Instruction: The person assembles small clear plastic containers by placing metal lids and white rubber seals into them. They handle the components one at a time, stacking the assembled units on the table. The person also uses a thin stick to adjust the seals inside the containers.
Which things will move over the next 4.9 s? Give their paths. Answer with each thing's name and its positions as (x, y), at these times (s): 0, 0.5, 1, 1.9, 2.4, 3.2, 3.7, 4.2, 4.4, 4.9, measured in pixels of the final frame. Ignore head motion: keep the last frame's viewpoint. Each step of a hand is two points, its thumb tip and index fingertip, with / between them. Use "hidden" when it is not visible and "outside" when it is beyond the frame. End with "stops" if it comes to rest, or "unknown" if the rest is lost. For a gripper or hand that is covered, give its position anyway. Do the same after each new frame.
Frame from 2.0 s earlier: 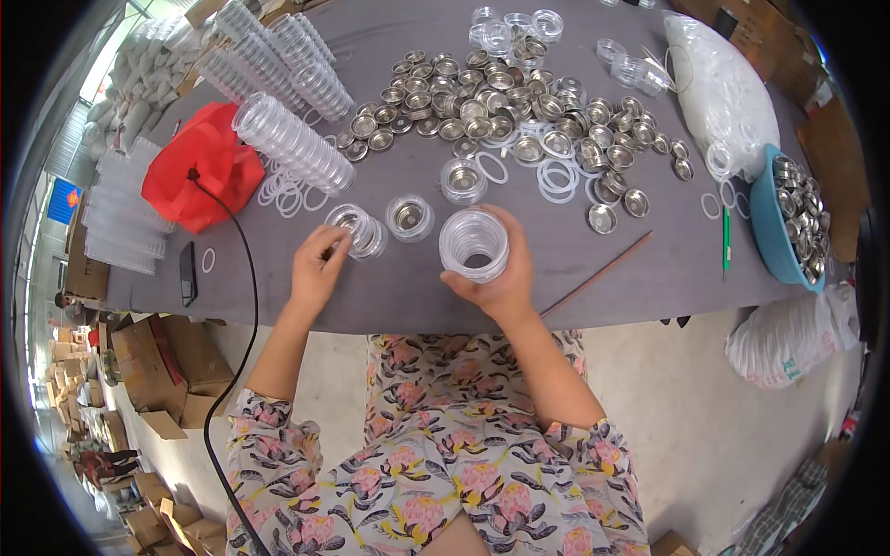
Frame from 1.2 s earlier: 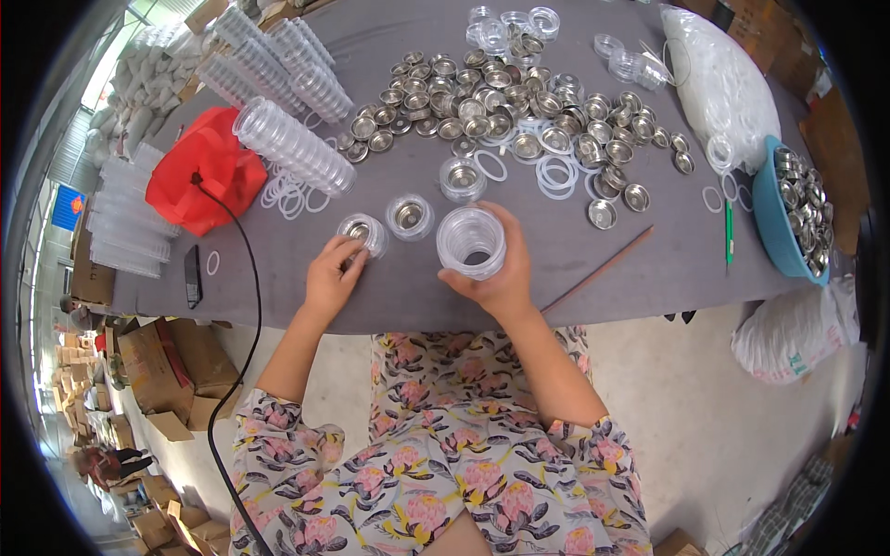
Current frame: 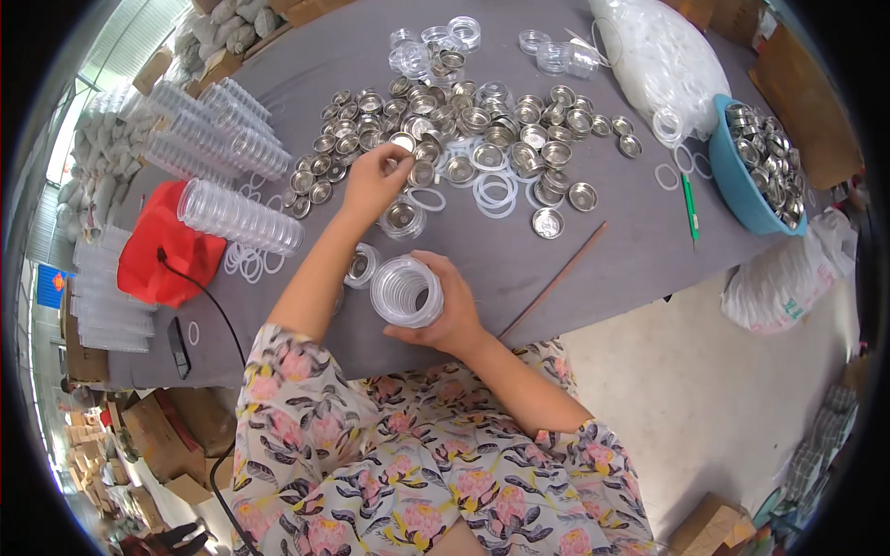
metal strainer cup: (421, 175) (431, 175) (398, 277) (387, 275) (337, 279) (327, 284) (307, 283) hidden hidden hidden
clear plastic lid: (406, 286) (401, 288) (403, 283) (391, 277) (338, 280) (327, 284) (309, 285) hidden hidden hidden
left hand: (409, 167)/(405, 159) (441, 190)/(434, 177) (380, 315)/(392, 297) (381, 310)/(387, 292) (300, 282)/(312, 282) (290, 286)/(307, 269) (319, 304)/(314, 292) (400, 198)/(402, 184) (390, 194)/(403, 173) (380, 207)/(394, 187)

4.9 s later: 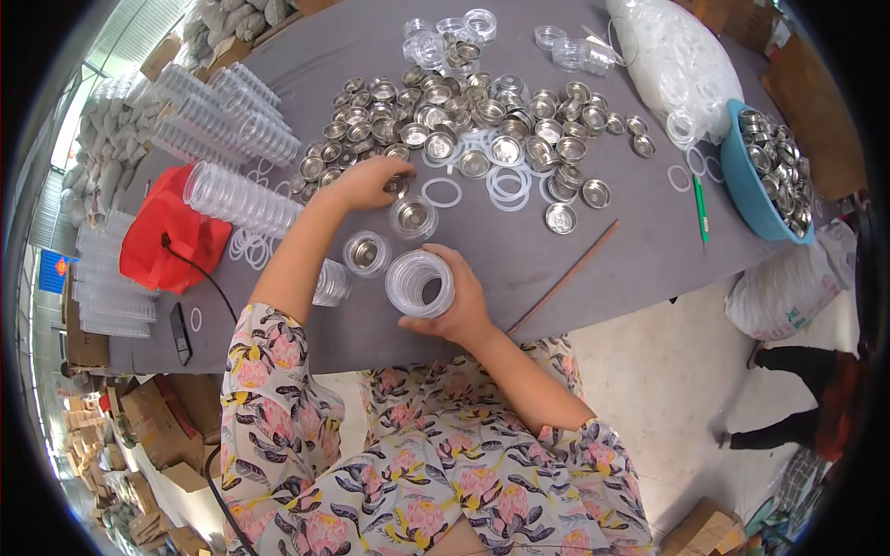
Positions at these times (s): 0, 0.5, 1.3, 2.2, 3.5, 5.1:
metal strainer cup: hidden (375, 189) (407, 266) (409, 265) hidden hidden
clear plastic lid: (419, 284) (420, 282) (405, 267) (409, 267) hidden hidden
metal strainer cup: hidden (396, 154) hidden hidden (403, 167) (282, 286)
clear plastic lid: hidden hidden hidden hidden (418, 287) (283, 291)
left hand: (391, 197)/(406, 178) (375, 201)/(397, 175) (392, 290)/(393, 279) (408, 302)/(409, 293) (408, 174)/(405, 164) (304, 288)/(298, 281)
right hand: (397, 322)/(427, 245) (398, 321)/(428, 246) (389, 306)/(418, 233) (395, 309)/(427, 228) (404, 320)/(430, 248) unknown

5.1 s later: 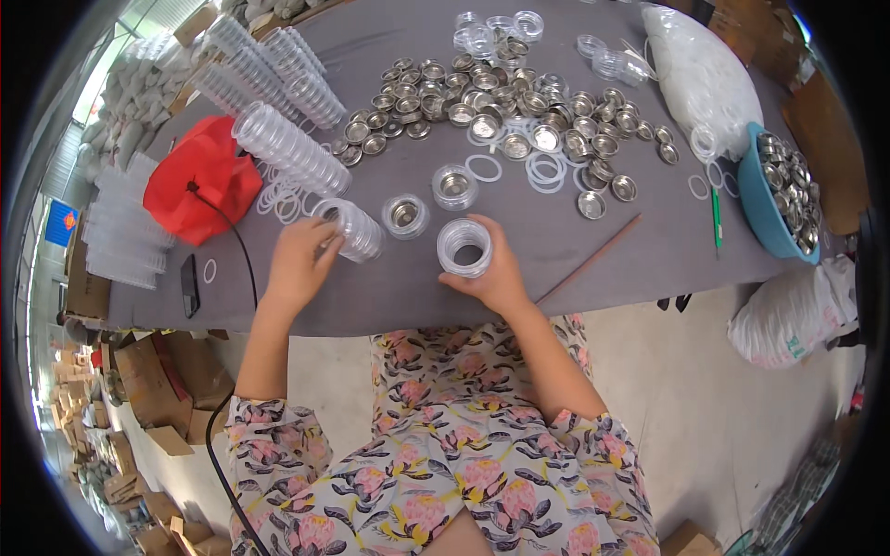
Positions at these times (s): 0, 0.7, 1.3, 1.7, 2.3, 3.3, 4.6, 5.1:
metal strainer cup: (331, 218) (353, 216) (353, 216) (353, 216) (353, 216) (353, 216) (353, 216) hidden
clear plastic lid: (334, 221) (353, 216) (353, 216) (353, 216) (353, 216) (353, 216) (353, 216) hidden
metal strainer cup: hidden (460, 116) (458, 135) (463, 243) (465, 247) (462, 246) (463, 244) (330, 199)
clear plastic lid: hidden (454, 256) (453, 254) (459, 249) (462, 252) (459, 249) (461, 246) (332, 202)
left hand: (340, 238)/(336, 230) (459, 142)/(463, 124) (465, 149)/(466, 141) (444, 275)/(460, 256) (458, 257)/(470, 239) (428, 262)/(451, 250) (460, 273)/(463, 257) (340, 231)/(340, 213)

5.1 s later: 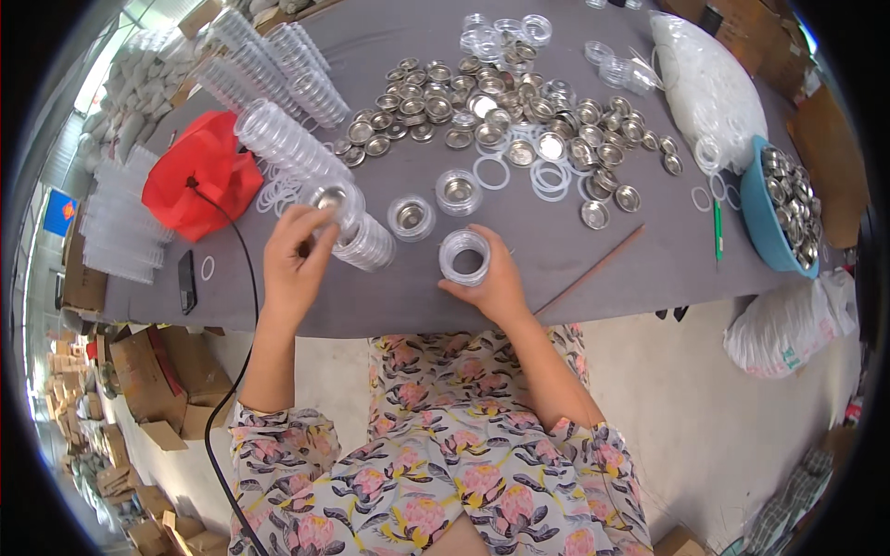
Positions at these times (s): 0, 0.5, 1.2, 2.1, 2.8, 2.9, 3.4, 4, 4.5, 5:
stack of clear lids with metal inserts: (364, 242) (351, 235) (283, 217) stops
metal strainer cup: (331, 203) (339, 227) (269, 211) stops
clear plastic lid: (332, 206) (339, 227) (269, 211) stops
metal strainer cup: hidden hidden hidden (427, 206) (465, 256) (464, 256) (462, 256) (464, 254) (465, 254) (419, 234)
clear plastic lid: (464, 257) (464, 256) (467, 258) (465, 260) (463, 258) (464, 258) (463, 258) (461, 254) (464, 254) (420, 235)
left hand: (340, 236)/(341, 217) (378, 260)/(298, 223) (316, 232)/(278, 215) (427, 222)/(433, 199) (455, 288)/(467, 265) (453, 287)/(466, 265) (451, 276)/(459, 264) (457, 290)/(465, 274) (458, 287)/(468, 270) (396, 234)/(409, 238)

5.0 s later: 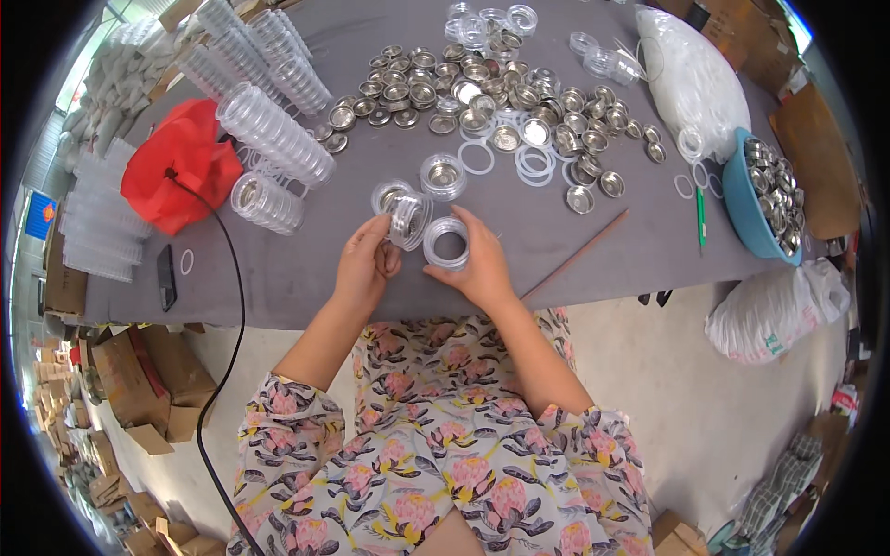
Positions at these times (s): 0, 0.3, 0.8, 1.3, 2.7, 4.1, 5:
stack of empty clear plastic lids: (448, 242) (448, 243) (449, 244) (450, 245) (451, 250) (445, 250) (482, 216)
metal strainer cup: (406, 218) (394, 223) (242, 189) (240, 191) (240, 191) (240, 191) hidden
clear plastic lid: (407, 220) (394, 225) (244, 190) (240, 191) (240, 191) (240, 191) hidden
metal strainer cup: hidden hidden hidden hidden (448, 243) (377, 222) (232, 185)
clear plastic lid: (448, 240) (448, 242) (449, 243) (450, 244) (451, 245) (377, 222) (232, 185)
left hand: (382, 219)/(396, 223) (355, 220)/(373, 223) (250, 199)/(244, 190) (424, 208)/(425, 189) (439, 265)/(449, 249) (336, 217)/(349, 222) (381, 197)/(382, 186)
right hand: (430, 270)/(459, 207) (429, 269)/(456, 211) (433, 269)/(458, 212) (440, 266)/(474, 200) (482, 237)/(486, 203) (431, 275)/(455, 216) (512, 205)/(471, 204)

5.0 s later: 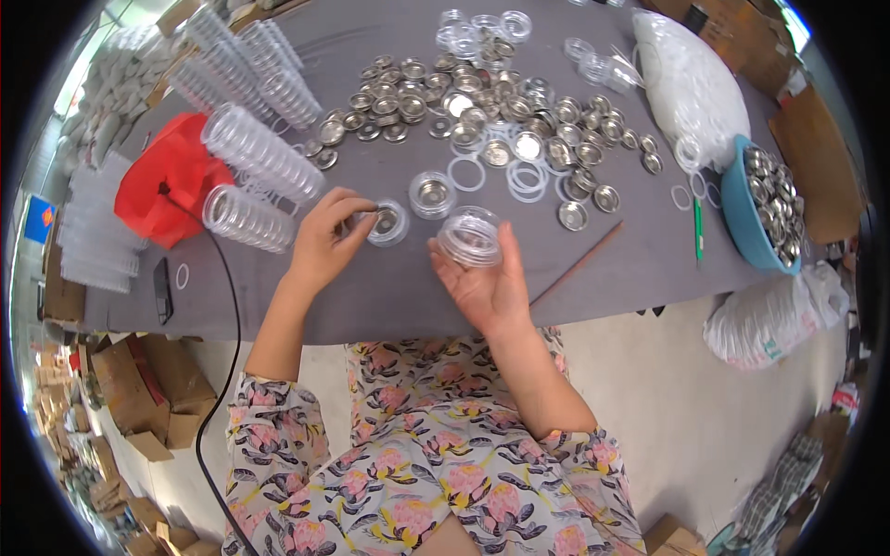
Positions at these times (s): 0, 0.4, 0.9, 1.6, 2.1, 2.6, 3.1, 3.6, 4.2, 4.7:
stack of empty clear plastic lids: (470, 238) (485, 236) (448, 262) (451, 255) (452, 259) (455, 257) (433, 253) (188, 185) (214, 203) (214, 203)
metal strainer cup: hidden hidden (433, 135) (451, 254) (451, 258) (454, 256) (433, 251) (185, 186) (211, 202) (211, 202)
left hand: (369, 218)/(369, 206) (428, 164)/(428, 155) (438, 148)/(431, 126) (446, 282)/(451, 265) (446, 291)/(457, 270) (451, 286)/(458, 262) (397, 245)/(415, 251) (202, 209)/(203, 199) (345, 251)/(338, 215) (388, 235)/(387, 214)
right hand: (501, 225)/(460, 223) (500, 234)/(470, 225) (435, 285)/(463, 235) (445, 282)/(470, 228) (566, 284)/(564, 254) (575, 273)/(566, 256) (574, 269)/(567, 254) (581, 271)/(573, 257) (575, 269)/(571, 260) (572, 266)/(568, 256)

